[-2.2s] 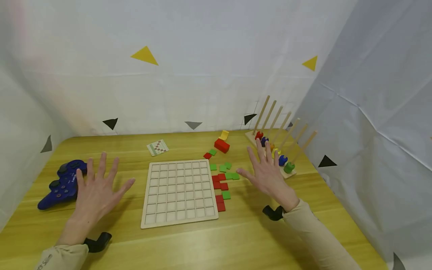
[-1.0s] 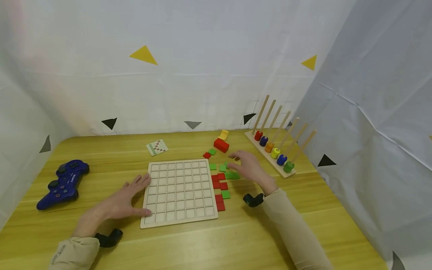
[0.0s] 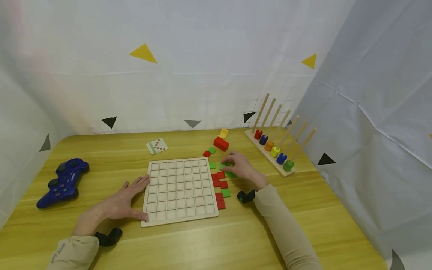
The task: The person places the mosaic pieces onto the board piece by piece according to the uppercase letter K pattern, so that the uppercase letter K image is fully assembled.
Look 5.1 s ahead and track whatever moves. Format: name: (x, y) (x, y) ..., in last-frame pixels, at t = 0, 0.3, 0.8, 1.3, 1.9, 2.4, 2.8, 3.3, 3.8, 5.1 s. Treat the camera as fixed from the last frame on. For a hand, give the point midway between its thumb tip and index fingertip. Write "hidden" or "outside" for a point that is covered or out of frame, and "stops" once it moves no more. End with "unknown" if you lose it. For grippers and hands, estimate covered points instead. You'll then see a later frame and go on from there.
green square mosaic tile: (222, 167) (222, 167) (222, 165) (218, 162) (197, 161) (169, 163) (161, 164) stops
right hand: (225, 167) (226, 166) (227, 165) (224, 162) (202, 161) (174, 164) (167, 164) stops

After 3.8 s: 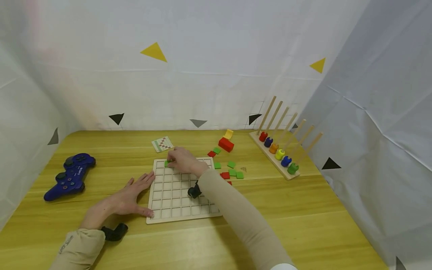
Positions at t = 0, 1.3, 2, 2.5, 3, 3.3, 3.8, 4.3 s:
green square mosaic tile: (217, 150) (217, 150) (217, 151) (217, 151) (216, 151) (217, 153) (224, 158) (225, 159)
right hand: (172, 164) (175, 163) (200, 156) (219, 155) (219, 153) (222, 156) (226, 162) (227, 162)

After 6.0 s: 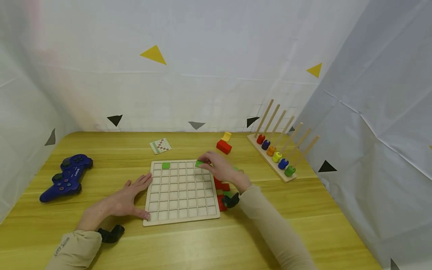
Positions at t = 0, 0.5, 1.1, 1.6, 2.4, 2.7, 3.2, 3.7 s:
green square mosaic tile: (199, 164) (176, 166) (164, 172) stops
right hand: (203, 165) (180, 167) (169, 171) (169, 172) (169, 173) (170, 172) (171, 171) (178, 168)

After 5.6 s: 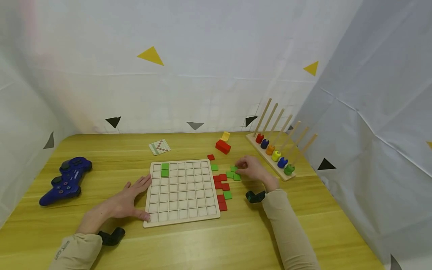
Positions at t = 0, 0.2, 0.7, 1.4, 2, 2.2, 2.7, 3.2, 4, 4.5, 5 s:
green square mosaic tile: (234, 169) (234, 168) (234, 168) (234, 167) (231, 163) (227, 163) (205, 164) (177, 171) (164, 177) stops
right hand: (239, 169) (239, 169) (240, 169) (240, 168) (237, 163) (232, 163) (211, 166) (183, 172) (170, 178) stops

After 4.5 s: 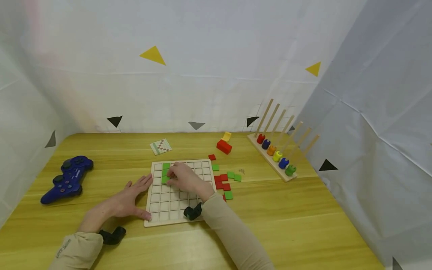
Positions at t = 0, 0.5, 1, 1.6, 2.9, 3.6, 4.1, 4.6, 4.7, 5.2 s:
right hand: (171, 181) (171, 181) (171, 181) (171, 181) (171, 181) (198, 166) (217, 161) (220, 166) stops

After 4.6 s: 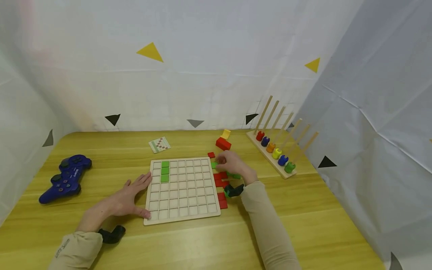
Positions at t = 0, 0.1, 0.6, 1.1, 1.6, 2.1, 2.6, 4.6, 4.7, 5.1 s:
green square mosaic tile: (214, 165) (214, 165) (215, 165) (215, 165) (214, 165) (214, 160) (210, 158) (164, 187) stops
right hand: (220, 164) (220, 164) (219, 165) (220, 166) (220, 165) (220, 160) (216, 159) (169, 187) stops

